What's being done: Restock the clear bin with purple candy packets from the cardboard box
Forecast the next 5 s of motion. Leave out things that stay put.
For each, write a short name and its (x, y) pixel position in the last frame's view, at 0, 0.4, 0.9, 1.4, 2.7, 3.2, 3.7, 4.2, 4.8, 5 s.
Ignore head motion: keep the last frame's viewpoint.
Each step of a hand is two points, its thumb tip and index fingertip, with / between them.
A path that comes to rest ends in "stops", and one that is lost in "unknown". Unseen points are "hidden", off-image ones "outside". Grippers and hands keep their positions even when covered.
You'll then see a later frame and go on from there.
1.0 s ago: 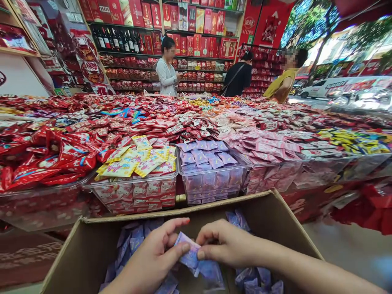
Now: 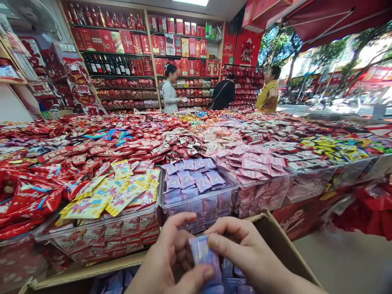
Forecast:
purple candy packet: (205, 260) (212, 225) (214, 224) (219, 166) hidden hidden hidden hidden hidden hidden
purple candy packet: hidden hidden hidden hidden hidden hidden hidden outside (185, 293) outside
left hand: (210, 254)/(195, 214) (212, 234)/(209, 216) (200, 227)/(199, 206) (202, 182)/(206, 185) (193, 185)/(201, 185) (196, 175)/(200, 178) unknown
right hand: (208, 242)/(207, 246) (227, 227)/(222, 224) (218, 244)/(218, 213) (225, 163)/(220, 162) (209, 175)/(199, 176) (211, 171)/(203, 173) outside/(218, 281) outside outside (202, 289)/(193, 266)

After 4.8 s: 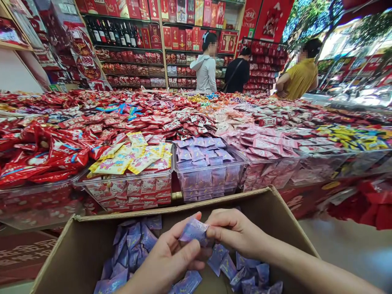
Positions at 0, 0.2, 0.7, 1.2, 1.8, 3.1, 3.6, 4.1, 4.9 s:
purple candy packet: (195, 232) (196, 244) (205, 233) (206, 213) (232, 139) hidden hidden hidden hidden
purple candy packet: hidden hidden hidden hidden hidden hidden hidden (192, 239) (195, 213)
left hand: (200, 238)/(204, 221) (199, 252)/(212, 224) (196, 242)/(192, 207) (214, 221)/(202, 204) (217, 151)/(223, 152) (215, 151)/(220, 152) unknown
right hand: (207, 236)/(209, 248) (210, 229)/(203, 215) (211, 244)/(205, 216) (221, 247)/(216, 212) (245, 134)/(238, 133) (240, 160)/(230, 163) unknown

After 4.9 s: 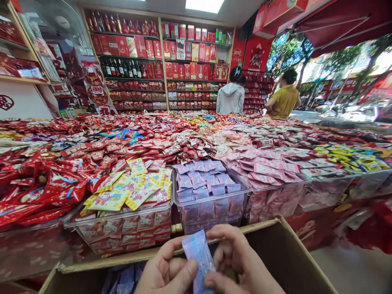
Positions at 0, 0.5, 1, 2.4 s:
purple candy packet: (200, 260) (219, 176) (211, 177) hidden
left hand: (199, 259)/(194, 243) (188, 198)/(197, 194) (199, 183)/(194, 185) outside
right hand: (206, 287)/(206, 246) (228, 185)/(222, 189) (215, 178)/(215, 183) outside

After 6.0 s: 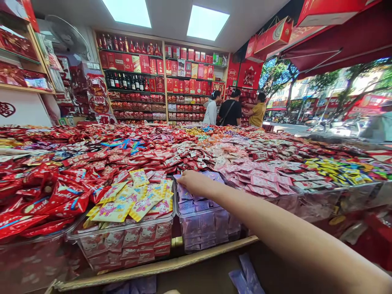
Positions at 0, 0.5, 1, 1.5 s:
purple candy packet: hidden hidden outside (191, 290)

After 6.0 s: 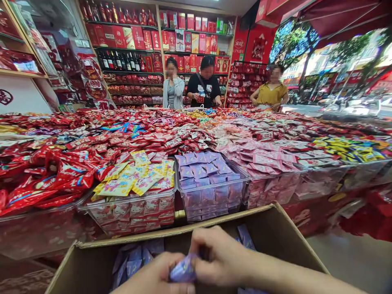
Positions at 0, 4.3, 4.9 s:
right hand: (191, 270)/(191, 265) (188, 256)/(184, 245) unknown

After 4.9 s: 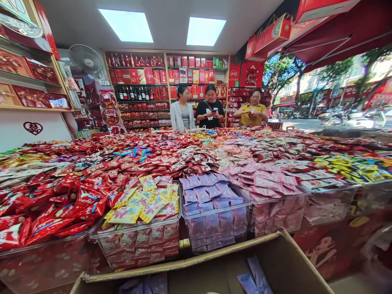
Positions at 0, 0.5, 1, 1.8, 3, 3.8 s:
purple candy packet: hidden (204, 255) (208, 249) (218, 220) hidden hidden

